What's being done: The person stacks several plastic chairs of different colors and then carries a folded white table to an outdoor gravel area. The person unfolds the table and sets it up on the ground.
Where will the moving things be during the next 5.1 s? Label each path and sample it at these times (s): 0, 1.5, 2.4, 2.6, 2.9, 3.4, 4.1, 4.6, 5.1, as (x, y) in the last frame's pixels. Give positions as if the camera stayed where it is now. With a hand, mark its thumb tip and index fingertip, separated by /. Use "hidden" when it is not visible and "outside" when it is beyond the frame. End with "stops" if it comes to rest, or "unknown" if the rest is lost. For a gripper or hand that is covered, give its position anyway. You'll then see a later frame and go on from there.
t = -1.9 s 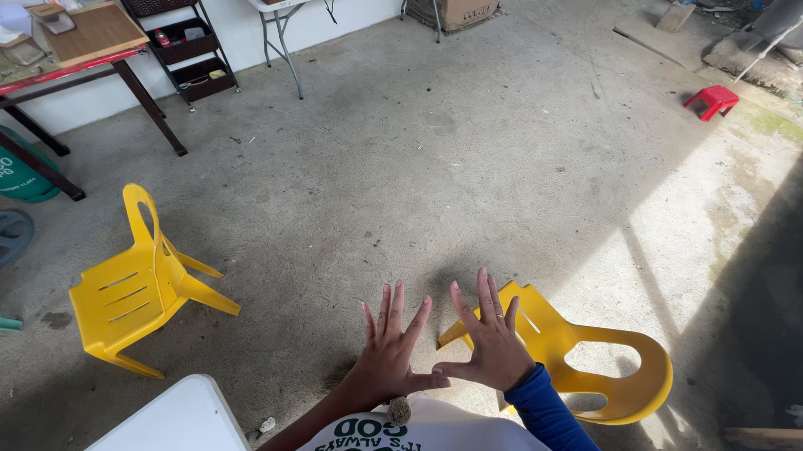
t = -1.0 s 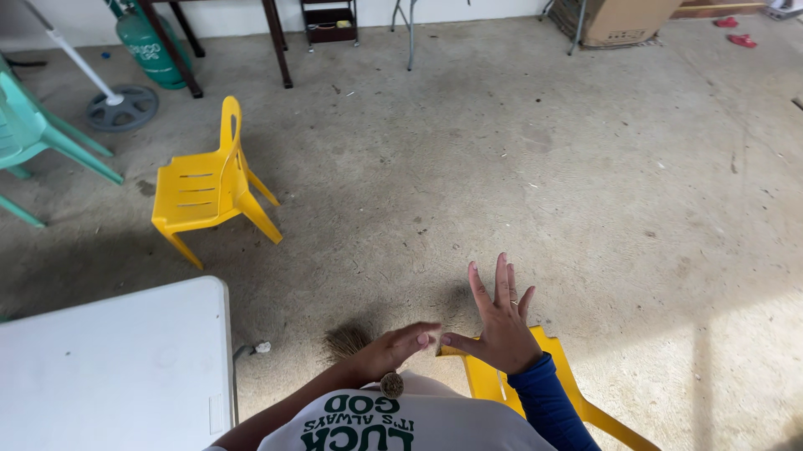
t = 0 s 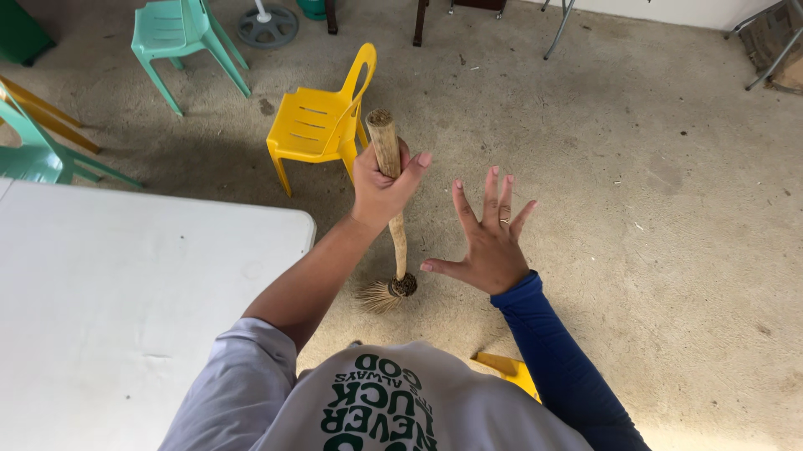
stick broom with wooden handle: (397, 232) outside outside outside outside outside outside hidden hidden
yellow plastic chair: (324, 125) (324, 125) (324, 125) (324, 125) (328, 122) (333, 127) (295, 93) outside outside
left hand: (421, 163)/(404, 171) (380, 30)/(366, 29) outside (357, 16)/(354, 32) (362, 56)/(363, 71) (356, 93)/(360, 113) (287, 75)/(292, 78) outside outside
right hand: (424, 271)/(459, 184) outside outside outside outside (375, 37)/(379, 51) (301, 28)/(302, 35) outside outside

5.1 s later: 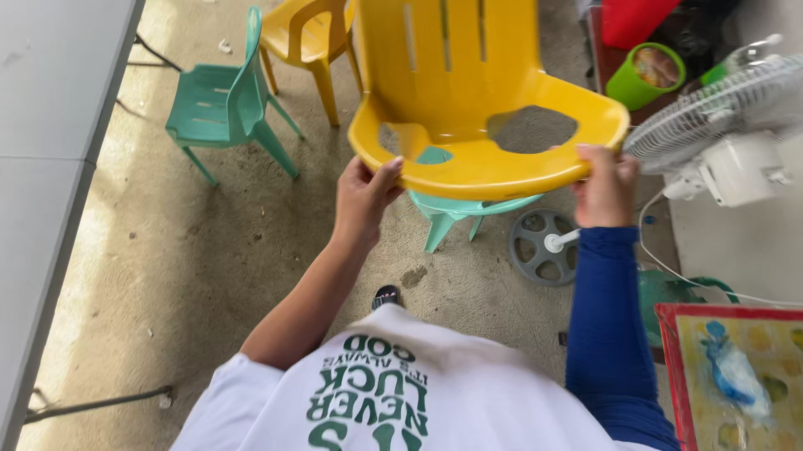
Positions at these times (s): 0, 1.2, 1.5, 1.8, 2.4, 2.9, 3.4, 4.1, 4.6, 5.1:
yellow plastic chair: (462, 100) (469, 188) (473, 188) (439, 178) (264, 331) (214, 447) (193, 437) stops
mint green plastic chair: (454, 207) (454, 207) (533, 205) (485, 183) (308, 371) (224, 382) (239, 413) stops
mint green plastic chair: (223, 106) (223, 106) (223, 106) (223, 106) (223, 106) (223, 106) (223, 106) (223, 106) (260, 149) (317, 197)
yellow plastic chair: (307, 35) (307, 35) (307, 35) (307, 35) (307, 35) (307, 35) (307, 35) (307, 35) (317, 27) (276, 25)
left hand: (394, 167)/(389, 165) (452, 216)/(447, 236) (466, 211)/(468, 217) (403, 197)/(408, 200) (283, 405)/(290, 397) (243, 418)/(253, 397) (243, 121)/(257, 120) (253, 52)/(267, 61) (262, 134)/(269, 146) (296, 183)/(307, 187)
right hand: (586, 150)/(580, 145) (551, 188)/(550, 206) (544, 176)/(536, 181) (502, 154)/(495, 162) (290, 267)/(292, 272) (284, 294)/(291, 302) (315, 35)/(313, 45) outside outside outside

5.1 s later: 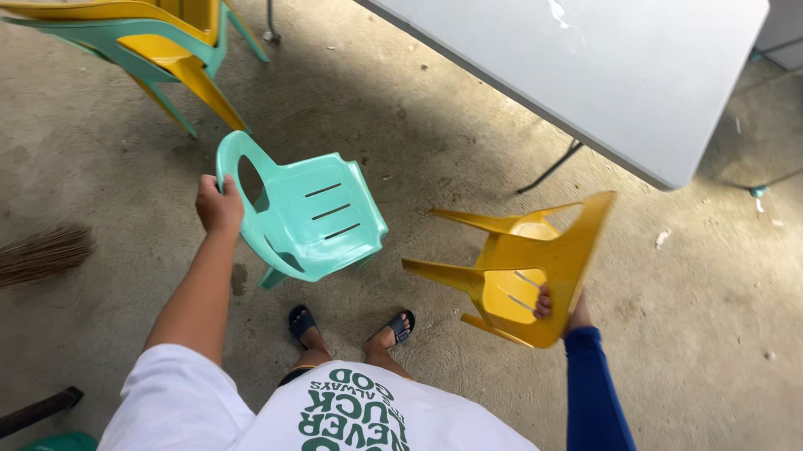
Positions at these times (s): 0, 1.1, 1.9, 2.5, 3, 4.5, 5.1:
mint green plastic chair: (301, 215) (135, 238) (85, 224) (78, 223) (33, 237) outside outside
yellow plastic chair: (533, 276) (189, 211) (186, 221) (141, 220) (98, 234) outside outside
left hand: (227, 177)/(223, 187) (104, 175)/(101, 182) (38, 249)/(69, 246) (59, 264)/(31, 271) outside outside outside
right hand: (580, 272)/(544, 288) (134, 219)/(113, 262) (118, 222)/(131, 249) (63, 216)/(92, 235) (19, 166)/(21, 153) outside outside

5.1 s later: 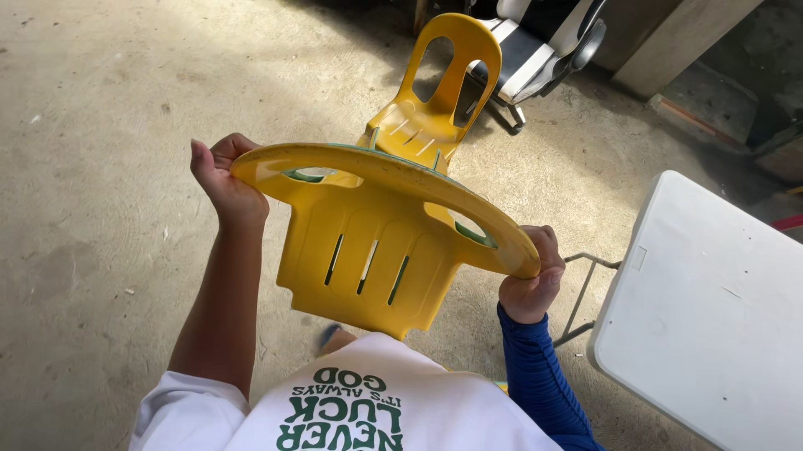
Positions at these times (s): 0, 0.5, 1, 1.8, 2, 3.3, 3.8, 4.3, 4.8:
yellow plastic chair: (536, 426) (536, 426) (536, 426) (536, 426) (536, 426) (536, 426) outside outside outside
mint green plastic chair: (499, 450) (499, 450) (499, 450) (499, 450) (499, 450) (499, 450) outside outside outside
mint green plastic chair: (470, 233) (475, 88) (482, 56) (488, 58) (461, 161) stops
yellow plastic chair: (376, 232) (398, 130) (415, 123) (430, 127) stops
left hand: (191, 146)/(252, 162) outside outside outside/(422, 26) (418, 34)/(412, 61) (521, 392)/(507, 391) outside (589, 434)/(573, 439) (552, 410)/(550, 384)
right hand: (556, 273)/(508, 240) (507, 52)/(494, 72) (514, 30)/(502, 54) (502, 47)/(491, 61) (452, 106)/(442, 118) outside outside outside outside

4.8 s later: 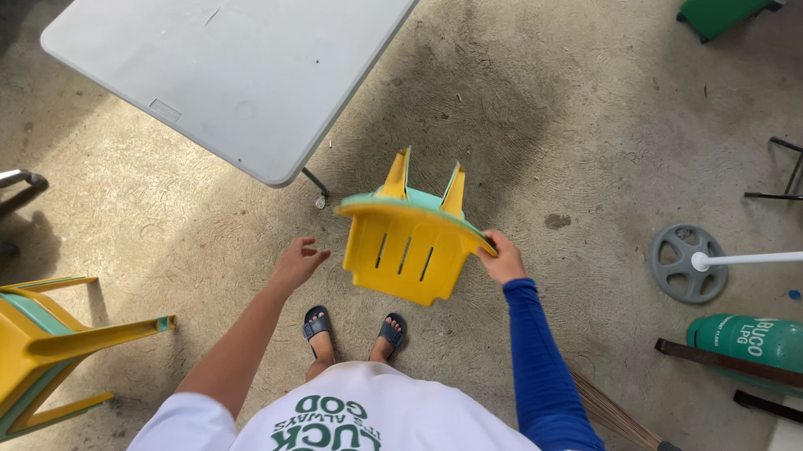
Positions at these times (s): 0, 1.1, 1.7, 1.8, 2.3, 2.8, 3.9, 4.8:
yellow plastic chair: (408, 241) (372, 288) outside outside outside outside outside outside
mint green plastic chair: (420, 203) (305, 262) outside outside outside outside outside outside
left hand: (330, 252)/(312, 241) (231, 277)/(279, 300) outside outside outside outside outside outside
right hand: (481, 247)/(482, 237) (392, 252)/(399, 238) outside outside outside outside outside outside

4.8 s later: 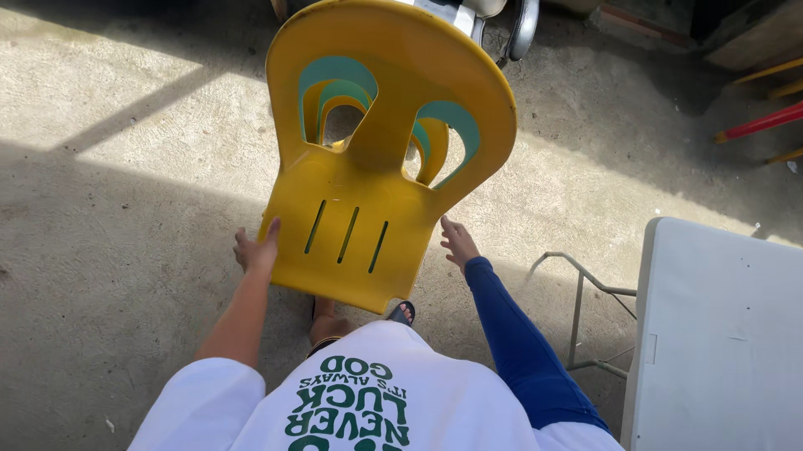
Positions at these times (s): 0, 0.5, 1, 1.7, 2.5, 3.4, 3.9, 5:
yellow plastic chair: (364, 188) (366, 192) (348, 165) (342, 175) (403, 170) (421, 155) (408, 165) (523, 152)
mint green plastic chair: (341, 73) (355, 80) (343, 35) (348, 64) (418, 76) (443, 66) (419, 81) (555, 78)
mint green plastic chair: (341, 93) (341, 93) (341, 93) (341, 93) (405, 102) (427, 93) (408, 108) (531, 98)
yellow plastic chair: (429, 144) (429, 144) (429, 144) (429, 144) (406, 92) (426, 88) (402, 104) (565, 136)
left hand: (280, 223)/(240, 231) (289, 256)/(300, 270) (262, 228)/(271, 246) (268, 207)/(273, 217) (491, 102)/(443, 70) (524, 109)/(465, 95) (535, 103)/(466, 108) (659, 126)/(640, 137)
right hand: (444, 218)/(445, 224) (418, 218)/(409, 229) (391, 226)/(393, 233) (459, 133)/(484, 123) (500, 184)/(507, 182) (517, 143)/(511, 156) (459, 122)/(457, 131) (549, 133)/(549, 144)

